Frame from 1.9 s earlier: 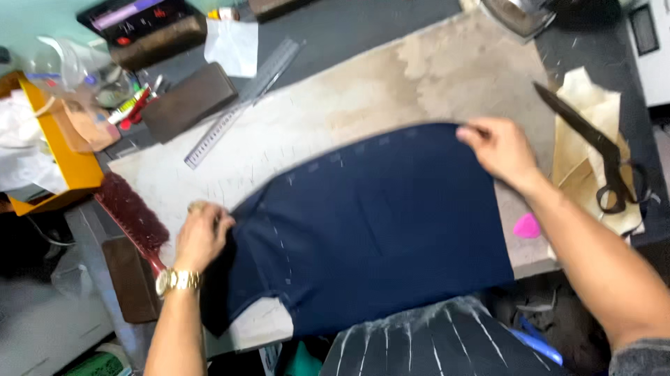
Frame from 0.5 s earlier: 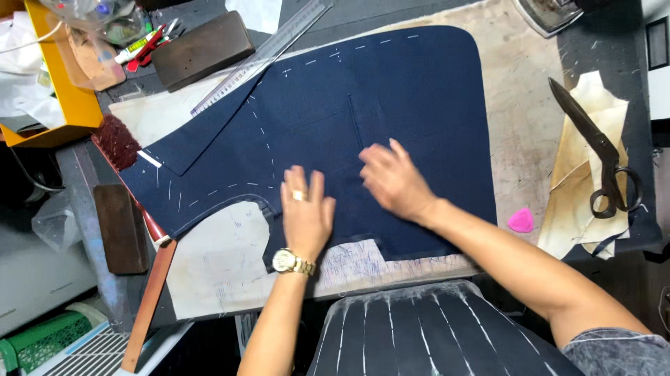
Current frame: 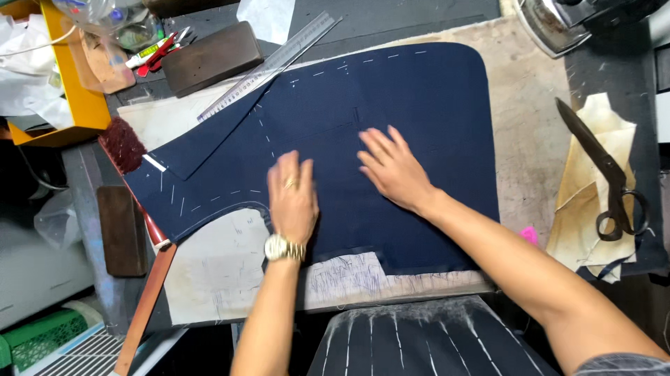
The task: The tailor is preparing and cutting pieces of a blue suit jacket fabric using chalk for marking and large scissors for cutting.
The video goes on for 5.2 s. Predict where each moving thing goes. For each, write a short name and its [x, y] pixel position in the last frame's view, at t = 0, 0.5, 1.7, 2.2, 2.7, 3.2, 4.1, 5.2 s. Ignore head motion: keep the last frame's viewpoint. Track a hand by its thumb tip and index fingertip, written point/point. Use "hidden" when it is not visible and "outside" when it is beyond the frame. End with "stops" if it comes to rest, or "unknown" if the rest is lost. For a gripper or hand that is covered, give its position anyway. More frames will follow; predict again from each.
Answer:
navy blue jacket panel: [340, 159] [340, 159] [337, 173] stops
left hand: [315, 182]/[311, 161] [332, 243]/[332, 224] [342, 282]/[331, 256] [321, 232]/[315, 216] [327, 276]/[318, 260] [330, 272]/[325, 257] [320, 252]/[321, 240] [326, 267]/[329, 256]
right hand: [362, 167]/[359, 154] [361, 249]/[360, 240] [356, 291]/[345, 264] [358, 229]/[349, 220] [362, 288]/[354, 272] [355, 290]/[345, 272] [352, 280]/[350, 272] [356, 287]/[350, 274]

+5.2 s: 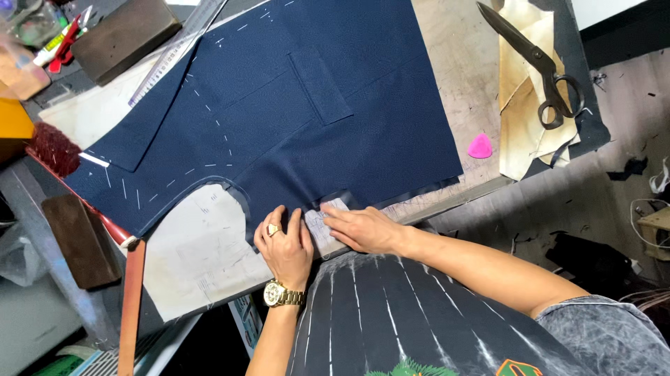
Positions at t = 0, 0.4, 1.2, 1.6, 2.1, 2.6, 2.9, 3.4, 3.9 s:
white interfacing square: hidden outside outside [164, 62] [327, 176] [346, 186] [374, 189] [348, 190] [343, 189]
left hand: [299, 222]/[299, 210] [265, 201]/[265, 189] outside [167, 64]/[171, 75] [315, 181]/[313, 184] [322, 177]/[325, 194] [353, 194]/[362, 197] [339, 205]/[340, 215] [334, 210]/[331, 221]
right hand: [332, 231]/[323, 221] [342, 224]/[337, 214] [379, 214]/[383, 202] [317, 162]/[322, 144] [328, 168]/[327, 152] [359, 163]/[359, 140] [376, 141]/[348, 155] [356, 186]/[348, 159] [354, 182]/[353, 159]

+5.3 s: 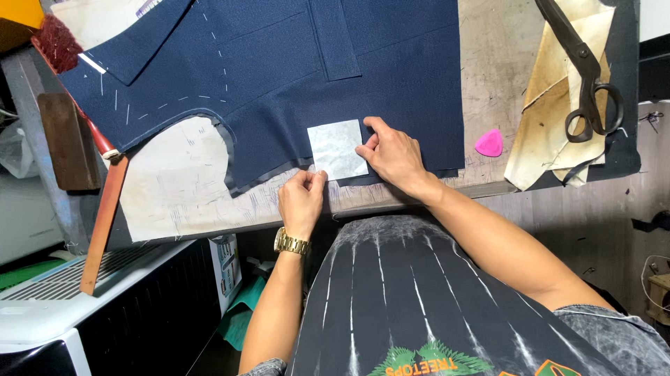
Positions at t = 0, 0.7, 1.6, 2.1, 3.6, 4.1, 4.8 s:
large black tailor's scissors: [583, 57] [583, 57] [583, 57] [583, 57] [356, 239] [352, 234] [403, 173]
left hand: [322, 173]/[319, 185] [327, 178]/[324, 190] [325, 179]/[321, 192] [306, 182]/[303, 188] [318, 176]/[316, 139] [319, 175]/[317, 138] [321, 180]/[316, 145]
right hand: [362, 150]/[364, 123] [368, 158]/[369, 131] [362, 158]/[368, 132] [581, 126]/[582, 115] [357, 279]/[358, 276] [352, 273]/[355, 275] [430, 199]/[430, 203]

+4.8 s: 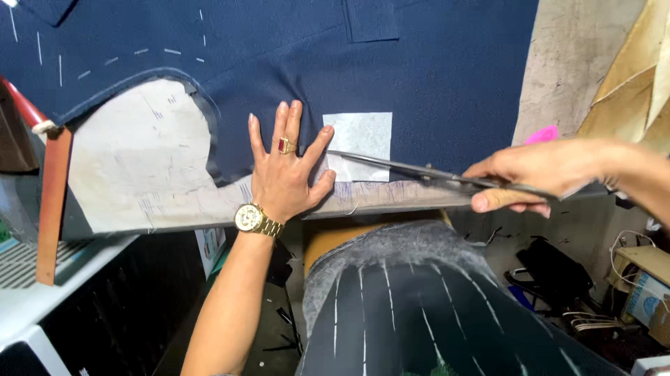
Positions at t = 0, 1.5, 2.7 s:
large black tailor's scissors: [445, 176] outside outside
left hand: [333, 169]/[331, 127] [373, 191]/[366, 165] [378, 189]/[371, 165]
right hand: [475, 211]/[465, 206] [525, 100]/[561, 63] outside

